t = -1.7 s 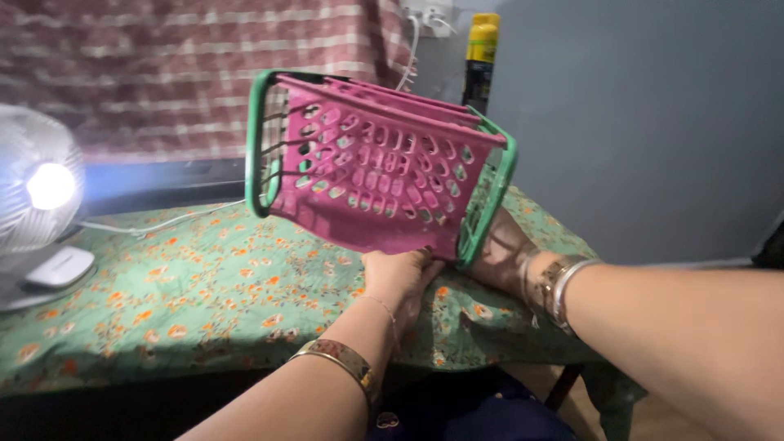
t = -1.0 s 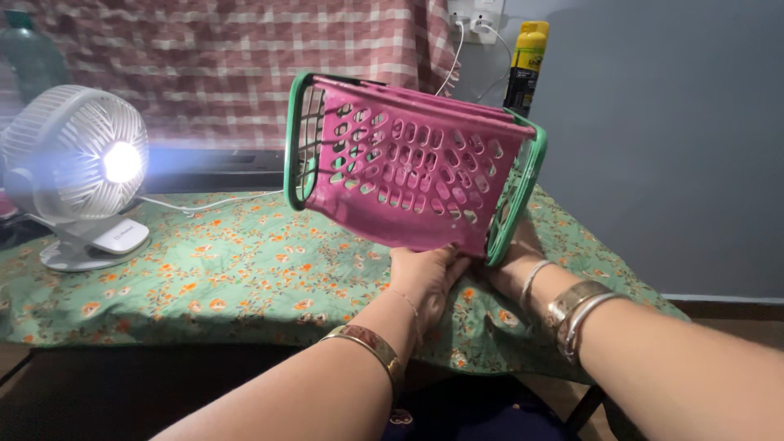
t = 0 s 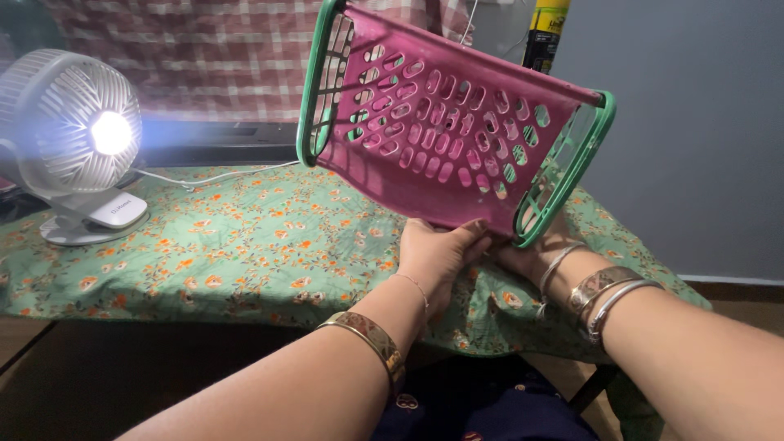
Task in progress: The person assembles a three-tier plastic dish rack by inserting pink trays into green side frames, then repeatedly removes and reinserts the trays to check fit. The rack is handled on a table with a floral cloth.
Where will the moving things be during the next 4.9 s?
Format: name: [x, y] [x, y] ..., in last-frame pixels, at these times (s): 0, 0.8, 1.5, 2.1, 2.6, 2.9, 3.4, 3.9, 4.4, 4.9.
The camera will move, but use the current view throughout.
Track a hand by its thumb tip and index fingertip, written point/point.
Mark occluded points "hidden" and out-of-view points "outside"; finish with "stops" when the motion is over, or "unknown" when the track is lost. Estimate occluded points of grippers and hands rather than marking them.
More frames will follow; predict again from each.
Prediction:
pink and green three-tier plastic rack: [447, 123] [438, 129] [441, 125] [416, 136] [399, 140] [407, 137] [408, 141] [421, 136] [435, 157] [429, 158]
left hand: [481, 221]/[464, 208] [476, 218]/[469, 210] [473, 221]/[449, 206] [473, 229]/[424, 223] [468, 225]/[421, 225] [471, 227]/[419, 226] [467, 229]/[420, 232] [456, 262]/[442, 252] [492, 147]/[487, 102] [512, 142]/[472, 130]
right hand: [524, 178]/[501, 184] [512, 185]/[499, 190] [545, 209]/[534, 201] [484, 243]/[509, 226] [482, 242]/[494, 206] [476, 248]/[501, 204] [485, 251]/[500, 209] [501, 227]/[518, 198] [530, 188]/[571, 155] [543, 164]/[563, 145]

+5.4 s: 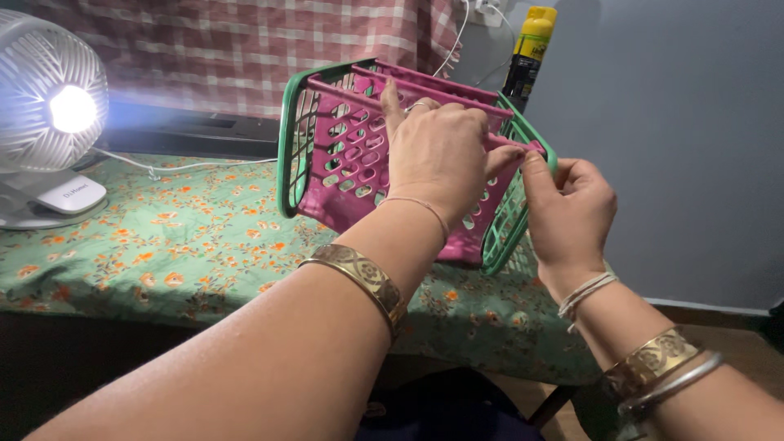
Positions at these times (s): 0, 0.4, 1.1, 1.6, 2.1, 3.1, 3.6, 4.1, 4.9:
pink and green three-tier plastic rack: [410, 163] [413, 161] [419, 162] [429, 157] [426, 133] [424, 163] [421, 164] [418, 157] [435, 155]
left hand: [521, 153]/[479, 150] [530, 150]/[479, 144] [303, 102]/[301, 98] [310, 142]/[304, 107] [262, 138]/[275, 168] [319, 180]/[307, 130] [313, 187]/[292, 127] [304, 187]/[286, 140] [317, 192]/[296, 147]
right hand: [530, 155]/[536, 171] [532, 152]/[537, 173] [362, 99]/[369, 82] [341, 145]/[353, 135] [329, 187]/[339, 159] [391, 147]/[391, 141] [407, 125]/[397, 124] [415, 156]/[406, 119] [413, 166]/[413, 110]

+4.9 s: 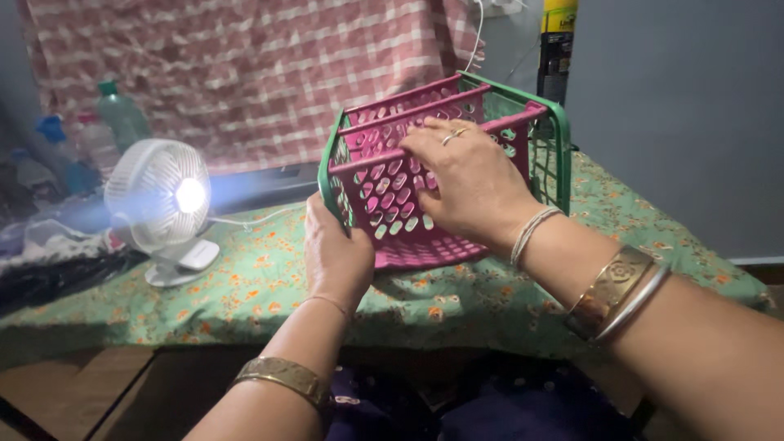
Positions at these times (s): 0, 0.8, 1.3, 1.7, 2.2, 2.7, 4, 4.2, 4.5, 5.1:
left hand: [355, 226]/[332, 194] [353, 233]/[326, 192] [359, 252]/[321, 202] [361, 257]/[323, 205] [360, 258]/[324, 208] [376, 261]/[334, 224] [370, 264]/[351, 255] [373, 264]/[352, 253] [373, 270]/[338, 238] [363, 259]/[347, 249]
right hand: [420, 188]/[407, 143] [406, 197]/[395, 144] [400, 198]/[396, 142] [343, 171]/[354, 164] [337, 180]/[344, 166] [350, 221]/[346, 208] [385, 275]/[375, 269] [387, 275]/[376, 269] [377, 272]/[368, 259] [384, 271]/[390, 240]

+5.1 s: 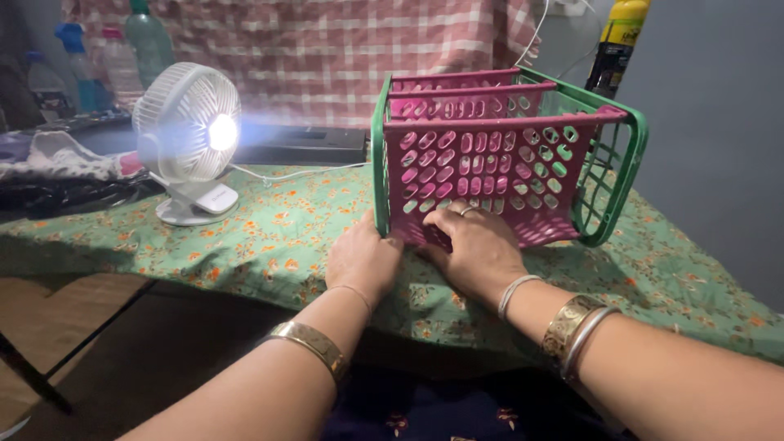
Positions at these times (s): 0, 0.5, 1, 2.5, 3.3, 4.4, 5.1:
pink and green three-tier plastic rack: [496, 159] [483, 166] [481, 165] [466, 163] [483, 124] [493, 141] [494, 141]
left hand: [395, 236]/[379, 224] [403, 241]/[345, 195] [543, 249]/[525, 182] [472, 217]/[409, 257] [453, 199]/[410, 184] [504, 232]/[451, 212] [509, 231]/[453, 214]
right hand: [418, 251]/[427, 222] [584, 200]/[600, 184] [638, 193]/[593, 198] [557, 214]/[556, 206] [546, 204]/[544, 198] [532, 197]/[512, 192] [540, 200]/[518, 196]

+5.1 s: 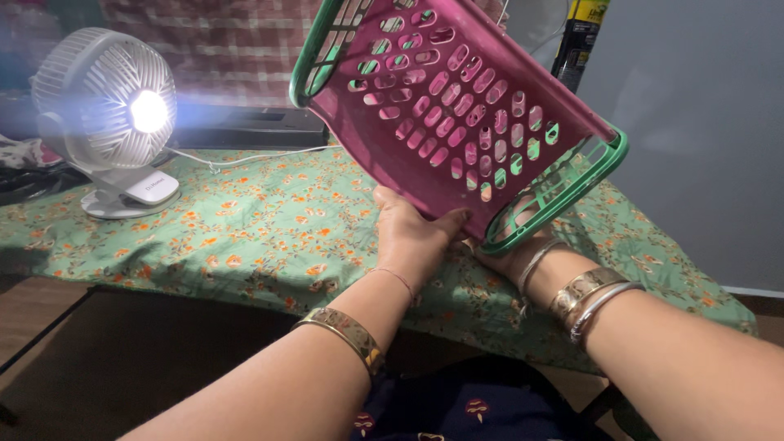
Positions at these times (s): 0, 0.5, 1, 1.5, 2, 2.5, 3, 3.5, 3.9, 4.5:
pink and green three-tier plastic rack: [453, 110] [452, 108] [410, 103] [386, 119] [410, 138] [400, 139] [397, 134] [404, 137] stops
left hand: [465, 211]/[407, 192] [463, 210]/[409, 195] [445, 197]/[429, 195] [471, 182]/[466, 200] [509, 230]/[512, 193] [499, 224]/[504, 175] [494, 220]/[500, 213] [497, 221]/[502, 211] [498, 220]/[506, 209] [495, 225]/[496, 195]
right hand: [501, 178]/[478, 173] [502, 176]/[477, 172] [492, 223]/[487, 194] [511, 213]/[489, 161] [522, 215]/[542, 174] [509, 225]/[512, 206] [526, 210]/[516, 188] [521, 209]/[506, 199] [518, 206]/[507, 199] [522, 202]/[507, 203]

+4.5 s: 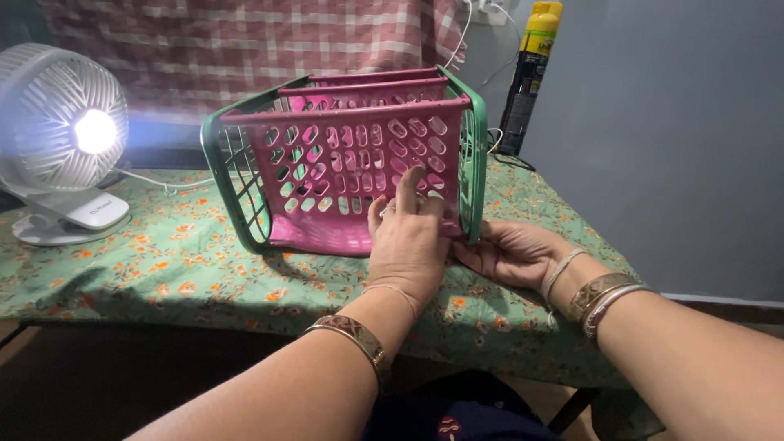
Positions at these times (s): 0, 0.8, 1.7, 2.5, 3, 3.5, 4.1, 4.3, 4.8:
pink and green three-tier plastic rack: [350, 162] [352, 159] [352, 153] [337, 107] [338, 30] [377, 66] [370, 88] stops
left hand: [442, 242]/[442, 213] [442, 240]/[445, 219] [436, 154]/[426, 99] [420, 193]/[425, 153] [197, 60]/[157, 11] [423, 226]/[409, 149] [427, 221]/[442, 195] [425, 227]/[439, 196] [440, 254]/[428, 181]
right hand: [468, 219]/[455, 220] [463, 221]/[452, 224] [498, 103]/[478, 119] [447, 118]/[436, 112] [471, 124]/[464, 70] [452, 184]/[478, 145] [456, 206]/[476, 196] [457, 208]/[476, 194] [457, 204]/[478, 186]

